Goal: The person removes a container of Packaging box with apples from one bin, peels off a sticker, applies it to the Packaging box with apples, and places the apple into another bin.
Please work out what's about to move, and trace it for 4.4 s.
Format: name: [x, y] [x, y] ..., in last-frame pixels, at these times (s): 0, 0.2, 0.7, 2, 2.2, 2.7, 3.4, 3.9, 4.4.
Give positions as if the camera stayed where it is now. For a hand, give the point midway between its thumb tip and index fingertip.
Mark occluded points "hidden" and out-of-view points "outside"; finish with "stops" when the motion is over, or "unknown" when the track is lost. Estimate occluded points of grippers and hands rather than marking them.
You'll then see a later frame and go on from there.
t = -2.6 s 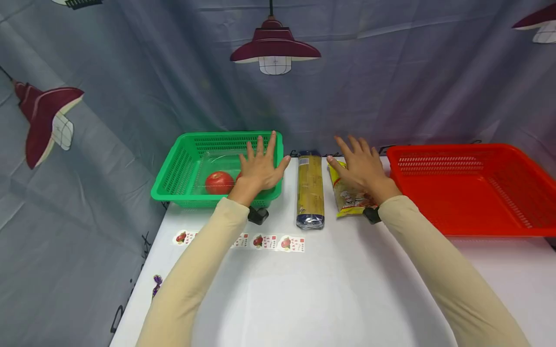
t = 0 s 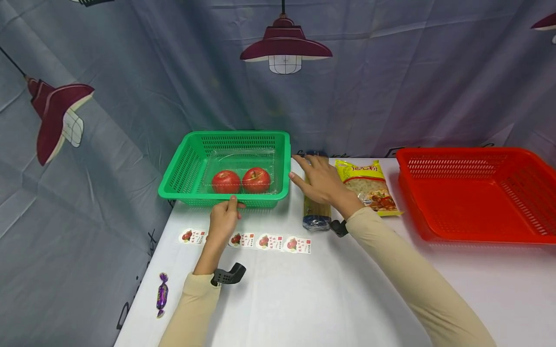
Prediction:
clear plastic box with two apples: [242, 173] [242, 173] [242, 173] [242, 173] [242, 173] [242, 173] [214, 168] stops
right hand: [296, 165] [293, 166] [282, 167] [261, 170] [257, 170] unknown

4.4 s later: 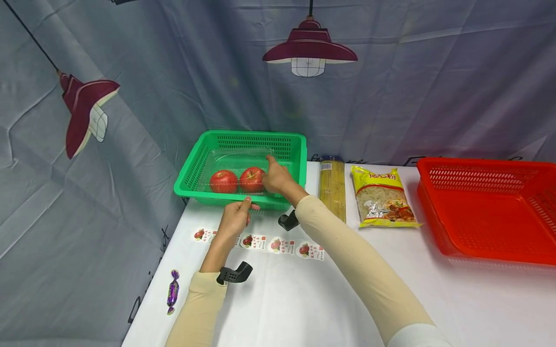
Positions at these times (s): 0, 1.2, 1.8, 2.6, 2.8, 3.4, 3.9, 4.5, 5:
clear plastic box with two apples: [239, 172] [245, 167] [257, 162] [270, 164] [276, 165] [299, 177] [321, 193] [348, 222] [358, 247]
right hand: [270, 164] [274, 160] [292, 155] [313, 158] [319, 160] [347, 172] [372, 190] [402, 223] [412, 247]

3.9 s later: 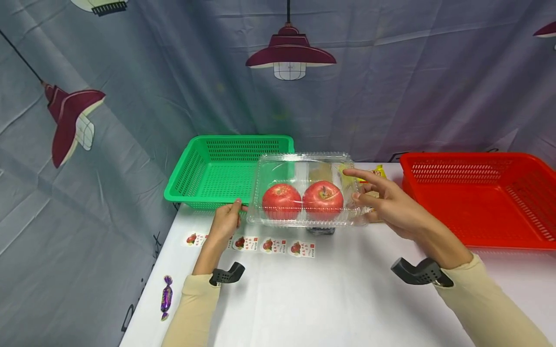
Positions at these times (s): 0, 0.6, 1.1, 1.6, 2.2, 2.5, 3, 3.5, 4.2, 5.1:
clear plastic box with two apples: [304, 190] [332, 217] [344, 241] [348, 254] [349, 260] [347, 263] stops
left hand: [248, 207] [249, 205] [250, 205] [250, 204] [250, 204] [250, 204] [250, 204] [251, 205] [226, 221] [196, 232]
right hand: [354, 185] [383, 215] [395, 239] [399, 253] [399, 259] [398, 262] stops

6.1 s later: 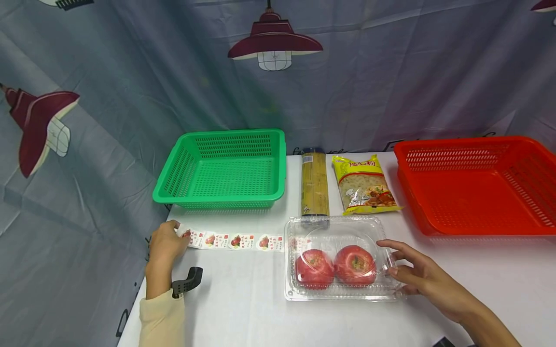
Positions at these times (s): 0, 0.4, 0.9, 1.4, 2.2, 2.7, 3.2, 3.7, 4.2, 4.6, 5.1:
white strip of fruit stickers: [244, 242] [248, 239] [258, 231] [268, 231] [294, 241] [307, 253] [308, 260] [309, 240] [266, 240] [246, 251] [245, 248]
apple label sticker: [193, 238] [196, 227] [208, 215] [257, 216] [310, 230] [326, 247] [322, 254] [326, 253] [333, 243] [345, 236] [349, 254]
left hand: [187, 233] [184, 225] [197, 212] [244, 208] [303, 224] [323, 239] [327, 243] [312, 229] [269, 207] [214, 207] [176, 221]
right hand: [390, 258] [390, 258] [390, 257] [392, 252] [351, 257] [334, 249] [332, 248] [335, 251] [344, 243] [357, 238] [363, 246]

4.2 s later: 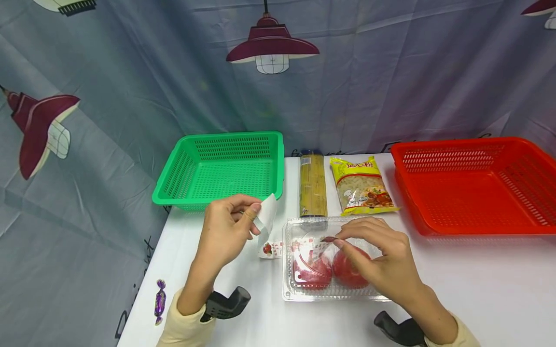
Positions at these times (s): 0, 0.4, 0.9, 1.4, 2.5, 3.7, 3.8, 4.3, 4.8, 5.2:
white strip of fruit stickers: [263, 240] [244, 250] [243, 248] [243, 246] [247, 245] stops
apple label sticker: [328, 241] [341, 235] [345, 253] [354, 255] [349, 249] stops
left hand: [266, 207] [212, 207] [175, 222] [174, 230] [190, 229] [197, 233] [203, 234] [250, 240] [277, 245] [297, 248]
right hand: [341, 242] [354, 238] [360, 246] [367, 246] [360, 239] [357, 239] [358, 239] [355, 240] [353, 244] [351, 250]

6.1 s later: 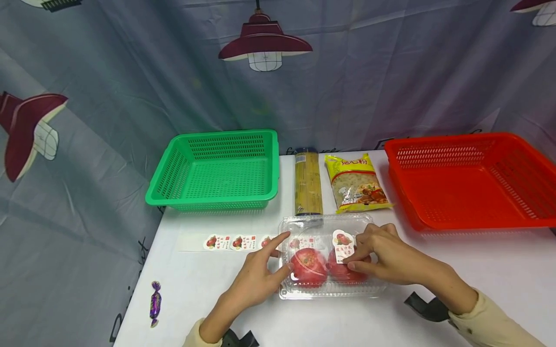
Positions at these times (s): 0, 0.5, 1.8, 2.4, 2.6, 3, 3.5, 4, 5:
clear plastic box with two apples: [333, 257] [333, 257] [333, 257] [333, 257] [333, 257] [333, 257] [333, 257] [336, 257] [357, 233]
apple label sticker: [343, 247] [343, 247] [345, 247] [345, 247] [345, 247] [345, 247] [345, 247] [347, 248] [367, 223]
left hand: [297, 250] [296, 251] [296, 252] [297, 251] [297, 251] [297, 251] [297, 251] [297, 251] [312, 228]
right hand: [354, 271] [357, 258] [373, 227] [434, 211] [444, 216] [458, 229] [464, 229] stops

